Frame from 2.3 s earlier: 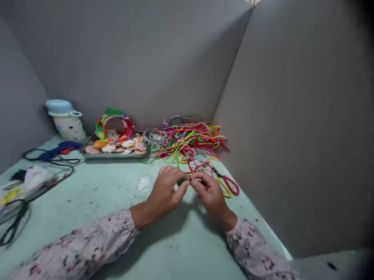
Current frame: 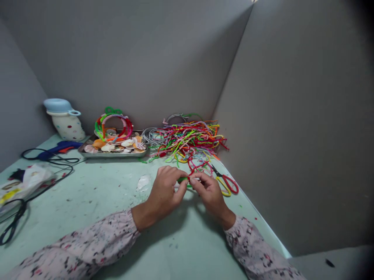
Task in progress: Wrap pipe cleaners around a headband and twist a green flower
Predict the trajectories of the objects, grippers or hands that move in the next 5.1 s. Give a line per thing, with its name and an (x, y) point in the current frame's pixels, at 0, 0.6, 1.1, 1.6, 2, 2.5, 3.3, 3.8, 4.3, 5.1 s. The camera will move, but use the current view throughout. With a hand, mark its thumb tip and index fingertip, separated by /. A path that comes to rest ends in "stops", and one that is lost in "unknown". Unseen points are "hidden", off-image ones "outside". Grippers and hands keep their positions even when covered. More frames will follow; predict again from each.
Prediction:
long red pipe cleaner: (195, 169) (199, 167) (202, 166) (228, 168) (237, 181) (246, 200) (237, 215) (233, 220) (233, 221) (237, 228)
left hand: (187, 182)/(189, 181) (184, 178)/(186, 177) (182, 176)/(185, 176) (182, 175)/(184, 175) (185, 179)/(188, 178) (185, 178)/(189, 176) (184, 178)/(189, 178) (184, 178)/(189, 177) (185, 178)/(189, 180) (185, 180)/(191, 182)
right hand: (192, 180)/(189, 181) (193, 179)/(194, 173) (192, 178)/(187, 178) (194, 180)/(193, 171) (191, 181)/(191, 179) (192, 181)/(191, 180) (191, 182)/(190, 180) (193, 182)/(192, 178) (193, 182)/(190, 179) (192, 183)/(190, 182)

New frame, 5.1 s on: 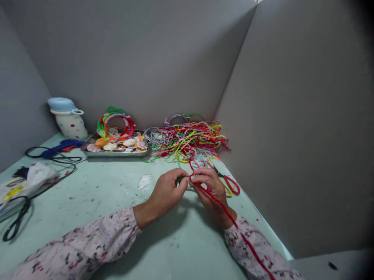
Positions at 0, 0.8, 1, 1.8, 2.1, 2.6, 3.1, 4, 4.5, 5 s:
long red pipe cleaner: (238, 229) (251, 209) (251, 179) (241, 158) (233, 150) (227, 149) (212, 150) (208, 150) (210, 152) (205, 152)
left hand: (187, 179)/(192, 182) (187, 181)/(191, 181) (188, 181)/(191, 181) (188, 182)/(191, 182) (188, 184)/(191, 184) (189, 184)/(191, 185) (189, 185)/(191, 185) (190, 185)/(190, 187) (189, 185)/(190, 186) (191, 184)/(189, 190)
right hand: (194, 183)/(192, 181) (194, 181)/(191, 178) (193, 181)/(191, 179) (194, 179)/(192, 178) (194, 180)/(193, 180) (195, 179)/(193, 180) (196, 177)/(196, 185) (194, 178)/(195, 185) (197, 175)/(199, 185) (197, 176)/(197, 187)

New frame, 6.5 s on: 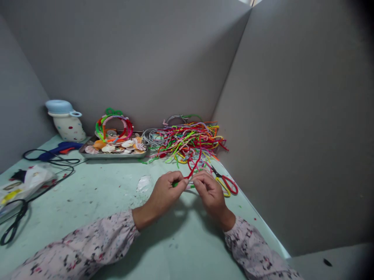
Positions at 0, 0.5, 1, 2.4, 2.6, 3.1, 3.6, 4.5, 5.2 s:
headband partly wrapped in green: (187, 184) (188, 184) (188, 185) (187, 182) (186, 181) (184, 179) (182, 178) (182, 179) (182, 181)
long red pipe cleaner: (200, 152) (200, 151) (202, 153) (193, 161) (190, 162) (191, 164) (191, 163) (187, 165) (187, 167)
left hand: (187, 180)/(183, 190) (186, 178)/(186, 186) (186, 180)/(186, 188) (187, 183)/(189, 187) (185, 183)/(189, 185) (183, 185)/(188, 183) (182, 185)/(186, 184) stops
right hand: (196, 181)/(193, 186) (198, 177)/(193, 182) (195, 183)/(194, 178) (192, 183)/(189, 181) (191, 183)/(189, 180) (189, 184)/(187, 181) stops

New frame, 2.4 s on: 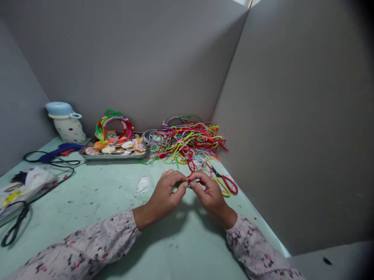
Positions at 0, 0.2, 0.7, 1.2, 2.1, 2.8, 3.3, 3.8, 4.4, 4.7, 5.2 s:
long red pipe cleaner: (193, 162) (190, 163) (191, 165) (191, 163) (187, 165) (187, 167) (187, 167) (187, 167) (188, 167) (189, 166) (190, 165)
left hand: (187, 183)/(189, 188) (186, 183)/(189, 186) (183, 186)/(188, 183) (183, 185)/(186, 184) (182, 186)/(185, 186) (182, 186)/(184, 185) (182, 185)/(184, 185) (180, 184)/(181, 183) (180, 183)/(182, 180) (179, 181)/(182, 181) (179, 179)/(184, 174)

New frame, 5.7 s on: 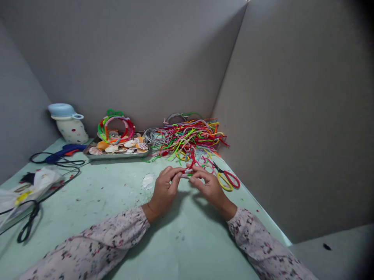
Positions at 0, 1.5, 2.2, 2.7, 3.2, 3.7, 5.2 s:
long red pipe cleaner: (195, 161) (213, 166) (221, 179) (229, 185) (233, 191) (229, 202) (222, 222)
right hand: (191, 180)/(190, 183) (190, 180)/(188, 179) (190, 178)/(189, 175) stops

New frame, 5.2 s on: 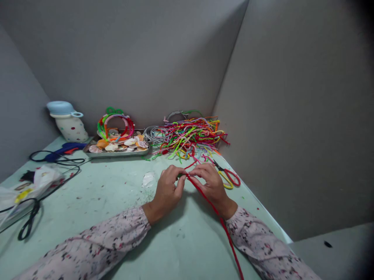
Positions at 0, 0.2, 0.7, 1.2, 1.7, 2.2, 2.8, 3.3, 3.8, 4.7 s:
long red pipe cleaner: (222, 220) (227, 215) (230, 192) (227, 161) (225, 158) (219, 145) (218, 149) (207, 147) (197, 153) (196, 154)
left hand: (184, 177)/(188, 176) (184, 177)/(188, 175) (185, 178)/(188, 177) (185, 179)/(188, 177) (185, 179)/(188, 177) (186, 180)/(188, 178) (186, 181)/(188, 179) stops
right hand: (191, 177)/(189, 174) (191, 177)/(189, 175) (191, 178)/(190, 177) (190, 178)/(190, 176) (190, 177)/(189, 177) (191, 177)/(192, 180) (192, 176)/(192, 180) (191, 177)/(193, 183) stops

